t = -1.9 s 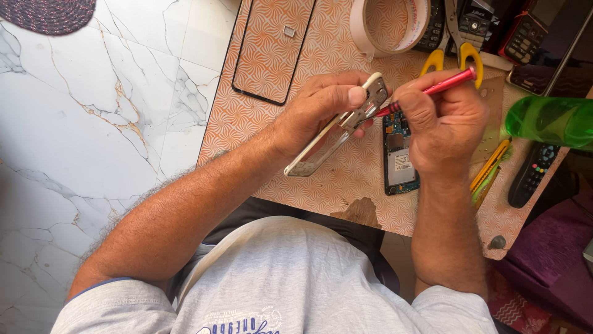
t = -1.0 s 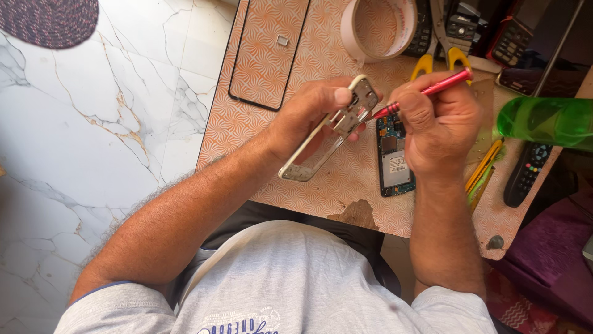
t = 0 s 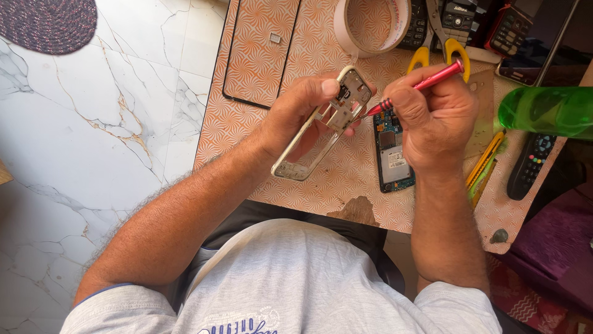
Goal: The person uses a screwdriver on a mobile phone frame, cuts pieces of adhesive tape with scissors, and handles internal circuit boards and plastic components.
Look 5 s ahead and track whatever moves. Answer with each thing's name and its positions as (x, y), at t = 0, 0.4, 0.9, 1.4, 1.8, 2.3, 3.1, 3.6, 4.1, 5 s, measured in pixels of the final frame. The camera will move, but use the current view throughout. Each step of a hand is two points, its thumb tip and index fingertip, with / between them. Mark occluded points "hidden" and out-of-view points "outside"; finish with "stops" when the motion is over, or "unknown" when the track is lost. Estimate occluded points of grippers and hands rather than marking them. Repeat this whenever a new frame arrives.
cream plastic phone frame: (322, 124) (322, 126) (322, 126) (322, 125) (321, 126) (322, 127) (322, 125) (320, 123) (319, 125) (306, 111)
red precision screwdriver: (410, 92) (407, 93) (403, 93) (403, 95) (405, 94) (405, 93) (409, 94) (410, 96) (417, 92) (379, 141)
left hand: (331, 85)/(369, 91) (334, 87)/(369, 93) (332, 88)/(368, 96) (333, 87)/(369, 94) (333, 90)/(369, 96) (333, 87)/(364, 101) (333, 87)/(370, 95) (329, 85)/(369, 91) (327, 84)/(370, 91) (277, 72)/(342, 51)
right hand: (401, 95)/(401, 89) (397, 94)/(398, 91) (393, 95)/(394, 92) (391, 100)/(393, 95) (395, 97)/(398, 92) (396, 94)/(396, 91) (400, 95)/(401, 92) (403, 98)/(405, 93) (411, 95)/(410, 93) (360, 138)/(372, 158)

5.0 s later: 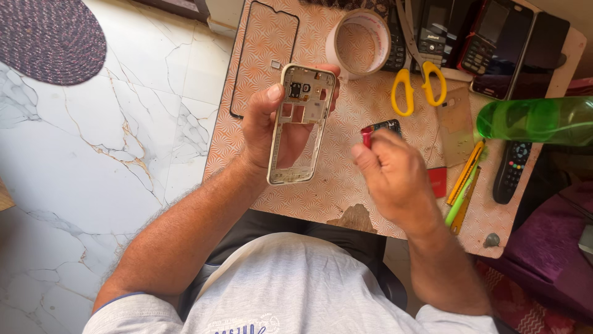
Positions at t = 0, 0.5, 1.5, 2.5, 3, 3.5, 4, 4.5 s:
cream plastic phone frame: (301, 124) (301, 124) (305, 129) (321, 125) (306, 120) (312, 127) (317, 124) (317, 126)
yellow-handled scissors: (412, 54) (412, 54) (412, 54) (412, 54) (412, 54) (412, 56) (352, 158) (352, 151)
left hand: (275, 90)/(331, 72) (273, 89)/(333, 72) (287, 98)/(338, 78) (317, 111)/(329, 109) (304, 106)/(323, 88) (302, 97)/(326, 66) (308, 92)/(328, 60) (305, 94)/(328, 60)
right hand: (352, 148)/(364, 166) (337, 145)/(342, 142) (339, 146)/(340, 123) (337, 152)/(349, 143) (434, 139)/(441, 135) (409, 84)/(430, 68) (356, 199)/(374, 165) (349, 187)/(371, 157)

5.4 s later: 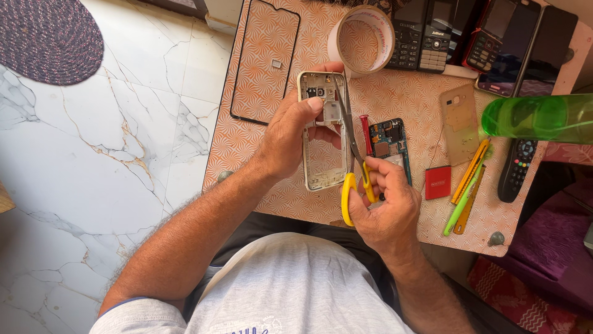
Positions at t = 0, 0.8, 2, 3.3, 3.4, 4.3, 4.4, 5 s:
left hand: (317, 100)/(337, 66) (317, 101)/(335, 67) (316, 103)/(333, 69) (342, 114)/(334, 108) (343, 114)/(335, 107) (339, 106)/(330, 94) stops
right hand: (347, 186)/(369, 159) (347, 187)/(369, 162) (347, 187)/(368, 163) (332, 193)/(364, 157) (331, 193)/(364, 157) (338, 191)/(362, 159) stops

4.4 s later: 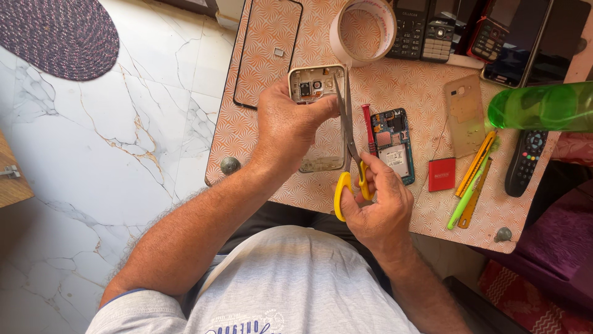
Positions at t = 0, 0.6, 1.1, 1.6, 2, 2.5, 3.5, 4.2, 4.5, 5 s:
cream plastic phone frame: (319, 119) (319, 118) (318, 120) (318, 118) (320, 121) (312, 119) (322, 130) (324, 130) (325, 130) (329, 132)
red precision screwdriver: (371, 135) (371, 135) (371, 135) (371, 135) (371, 135) (371, 135) (411, 100) (361, 89) (363, 94) (373, 97)
yellow-handled scissors: (350, 147) (351, 147) (350, 150) (410, 141) (454, 44) (455, 50) stops
left hand: (343, 98)/(333, 85) (343, 99)/(333, 85) (343, 100)/(333, 87) (339, 100)/(332, 89) (341, 102)/(331, 94) (335, 104)/(323, 98) (333, 116)/(335, 114) (329, 113)/(332, 98) (326, 113)/(330, 96) (341, 122)/(333, 99)
right hand: (342, 186)/(365, 155) (342, 183)/(365, 156) (339, 185)/(363, 160) (393, 162)/(425, 136) (448, 75)/(460, 70) (397, 140)/(404, 127) (438, 101)/(438, 93) (369, 101)/(394, 87) (372, 103)/(399, 88) (383, 106)/(409, 92)

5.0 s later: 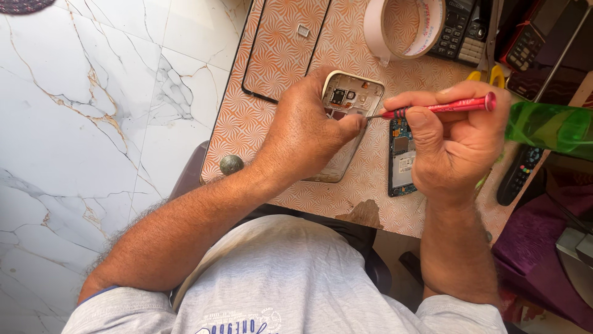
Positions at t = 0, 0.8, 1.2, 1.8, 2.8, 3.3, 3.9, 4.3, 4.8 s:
cream plastic phone frame: (344, 127) (344, 123) (343, 124) (334, 126) (329, 133) (327, 131) (323, 144) (327, 144) (339, 125)
red precision screwdriver: (431, 109) (434, 110) (436, 110) (452, 108) (419, 125) (403, 130) (397, 165) (397, 168) (407, 131)
left hand: (360, 118)/(353, 89) (363, 114)/(353, 86) (362, 116)/(353, 87) (364, 121)/(350, 100) (354, 126)/(343, 110) (356, 121)/(345, 99) (341, 136)/(369, 87) (343, 134)/(367, 87) (343, 125)/(351, 85)
right hand: (418, 110)/(449, 98) (418, 113)/(450, 99) (425, 110)/(456, 94) (447, 113)/(465, 94) (380, 138)/(375, 114) (376, 128)/(365, 121) (347, 159)/(345, 142) (338, 173)/(356, 152) (367, 126)/(369, 116)

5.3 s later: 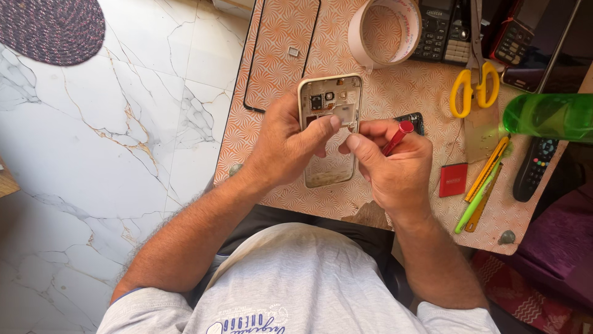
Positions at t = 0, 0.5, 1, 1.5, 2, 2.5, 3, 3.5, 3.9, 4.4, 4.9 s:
cream plastic phone frame: (330, 131) (326, 125) (327, 131) (325, 131) (327, 131) (325, 130) (333, 127) (327, 135) (327, 140) (327, 145) (325, 149)
red precision screwdriver: (392, 144) (427, 123) (390, 120) (385, 121) (361, 140) (403, 126) (392, 130) (392, 148) (394, 149) (395, 151) (388, 158)
left hand: (336, 116)/(339, 90) (319, 111)/(329, 84) (319, 112)/(319, 80) (318, 112)/(318, 81) (322, 113)/(320, 85) (320, 112)/(318, 89) (335, 119)/(334, 88) (346, 129)/(335, 102) (347, 137)/(348, 92) (346, 142)/(352, 96) (335, 145)/(357, 103)
right hand: (357, 139)/(355, 130) (430, 114)/(405, 119) (384, 120)/(387, 110) (375, 122)/(381, 113) (346, 135)/(356, 129) (396, 124)/(396, 118) (355, 137)/(358, 123) (352, 158)/(351, 137) (355, 151)/(349, 145) (355, 153)/(350, 149) (341, 162)/(341, 151)

